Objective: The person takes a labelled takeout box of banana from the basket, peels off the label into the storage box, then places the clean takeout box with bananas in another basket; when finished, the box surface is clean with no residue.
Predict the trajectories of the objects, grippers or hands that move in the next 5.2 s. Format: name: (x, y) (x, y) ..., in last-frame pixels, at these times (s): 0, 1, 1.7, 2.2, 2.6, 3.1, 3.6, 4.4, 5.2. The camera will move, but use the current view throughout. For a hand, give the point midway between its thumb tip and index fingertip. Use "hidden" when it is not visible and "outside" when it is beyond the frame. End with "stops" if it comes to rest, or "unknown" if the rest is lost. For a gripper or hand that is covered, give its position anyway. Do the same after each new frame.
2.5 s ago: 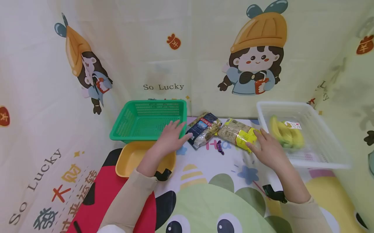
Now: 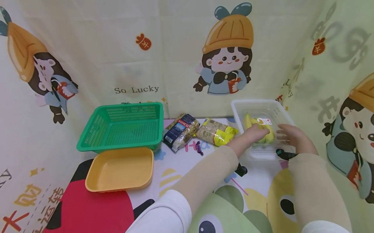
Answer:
clear plastic box of bananas: (261, 131) (263, 114) (240, 115) (222, 119) (210, 123) (195, 126) (192, 135) stops
white banana label sticker: (264, 121) (266, 104) (243, 106) (226, 109) (211, 113) (197, 117) (194, 126) stops
left hand: (265, 127) (257, 115) (224, 112) (208, 117) (193, 120) (176, 124) (173, 128) (164, 125) (163, 125)
right hand: (281, 124) (285, 108) (262, 109) (245, 115) (231, 119) (222, 111) (208, 104) (211, 111) (219, 123)

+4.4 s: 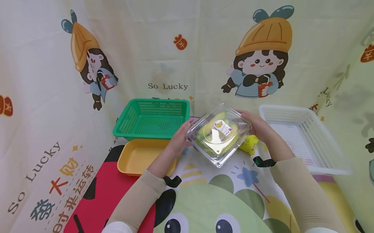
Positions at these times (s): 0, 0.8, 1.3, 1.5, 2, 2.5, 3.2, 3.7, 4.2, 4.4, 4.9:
clear plastic box of bananas: (219, 135) (218, 132) (215, 133) (215, 133) (217, 138) (219, 149) (215, 164) stops
white banana label sticker: (223, 127) (220, 127) (216, 129) (216, 129) (217, 134) (219, 145) (216, 158) (215, 160) stops
left hand: (192, 121) (191, 121) (189, 122) (189, 122) (190, 125) (191, 135) (189, 149) stops
right hand: (239, 112) (246, 125) (244, 128) (246, 125) (244, 125) (245, 136) (239, 149) (237, 151) (238, 149) (239, 147) (220, 164)

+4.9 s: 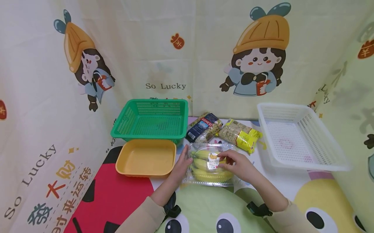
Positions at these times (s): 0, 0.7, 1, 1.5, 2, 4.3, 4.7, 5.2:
white banana label sticker: (213, 161) (213, 161) (213, 161) (214, 158) (219, 157) (215, 155) (216, 153) (208, 142)
right hand: (219, 163) (215, 169) (217, 168) (216, 163) (216, 159) (216, 154) (217, 152) (209, 140)

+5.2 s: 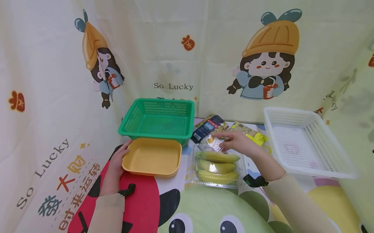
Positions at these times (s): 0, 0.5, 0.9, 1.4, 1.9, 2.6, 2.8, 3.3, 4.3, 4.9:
white banana label sticker: (214, 143) (185, 139) (167, 142) (152, 149) (150, 157) (151, 158) stops
right hand: (216, 141) (187, 138) (167, 141) (152, 148) (151, 155) (150, 158) stops

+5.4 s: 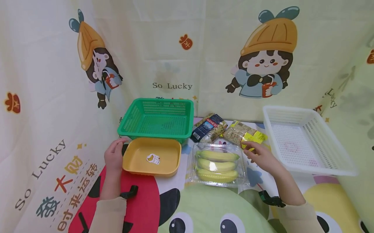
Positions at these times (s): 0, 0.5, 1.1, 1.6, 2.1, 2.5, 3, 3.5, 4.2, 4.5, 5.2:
clear plastic box of bananas: (216, 166) (216, 166) (217, 166) (217, 166) (217, 166) (217, 165) (218, 161) (212, 149) (197, 136) (189, 129) (173, 116)
left hand: (121, 140) (173, 143) (194, 148) (192, 150) (192, 151) (192, 150) (193, 146) (184, 135) (168, 124) (161, 118) (148, 108)

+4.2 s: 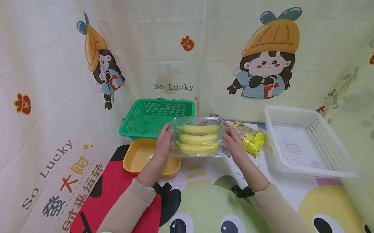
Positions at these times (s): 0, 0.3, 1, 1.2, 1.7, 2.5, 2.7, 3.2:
clear plastic box of bananas: (198, 137) (190, 129) (175, 117) (172, 117) (168, 117) (163, 121) stops
left hand: (170, 125) (163, 119) (150, 109) (146, 107) (143, 109) stops
right hand: (224, 127) (215, 120) (196, 109) (192, 108) (184, 114) (173, 115) stops

